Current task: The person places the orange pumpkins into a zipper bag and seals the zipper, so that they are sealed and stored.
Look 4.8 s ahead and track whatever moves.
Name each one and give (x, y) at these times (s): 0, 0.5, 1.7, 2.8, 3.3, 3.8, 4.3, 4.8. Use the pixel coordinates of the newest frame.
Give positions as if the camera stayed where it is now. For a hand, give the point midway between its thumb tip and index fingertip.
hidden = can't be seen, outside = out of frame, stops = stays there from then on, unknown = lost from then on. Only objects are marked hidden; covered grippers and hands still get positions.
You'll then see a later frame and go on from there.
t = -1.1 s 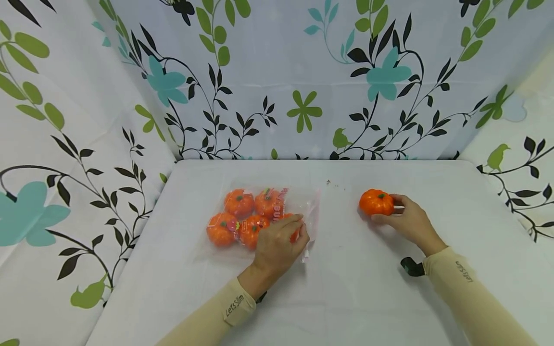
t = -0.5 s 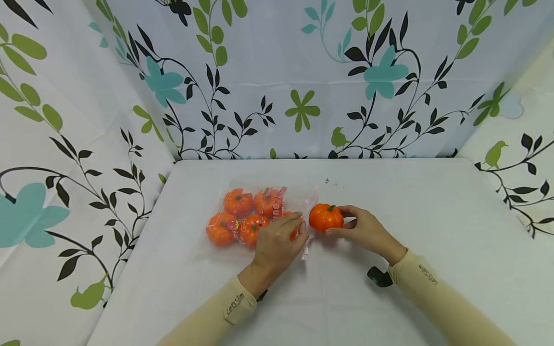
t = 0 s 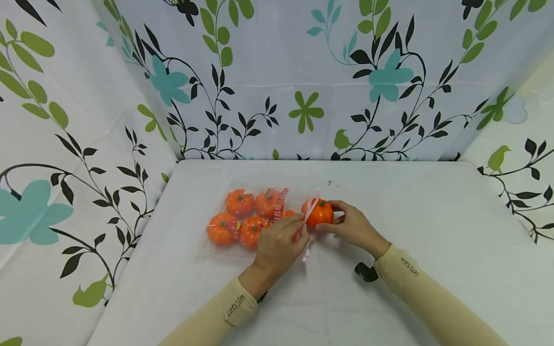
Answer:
small orange pumpkin: (318, 213) (314, 215) (307, 206) (293, 201) stops
left hand: (300, 225) (303, 227) (307, 227) (306, 226) (307, 224) (307, 224) (312, 227) (312, 217)
right hand: (317, 214) (314, 217) (313, 209) (311, 214) (301, 219) (301, 217) (324, 207) (334, 199)

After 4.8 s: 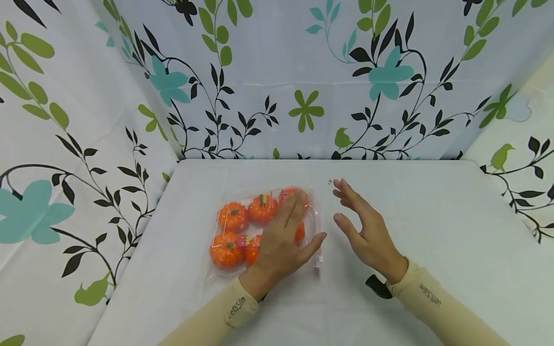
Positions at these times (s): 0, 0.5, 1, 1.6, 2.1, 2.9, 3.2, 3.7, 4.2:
small orange pumpkin: (293, 199) (293, 199) (293, 199) (293, 199) (293, 199) (299, 200) (302, 197) stops
left hand: (311, 217) (317, 245) (315, 265) (313, 266) (313, 269) (314, 274) stops
right hand: (333, 198) (321, 228) (316, 262) (315, 263) (312, 250) (317, 214) (321, 203) (324, 192) (325, 195)

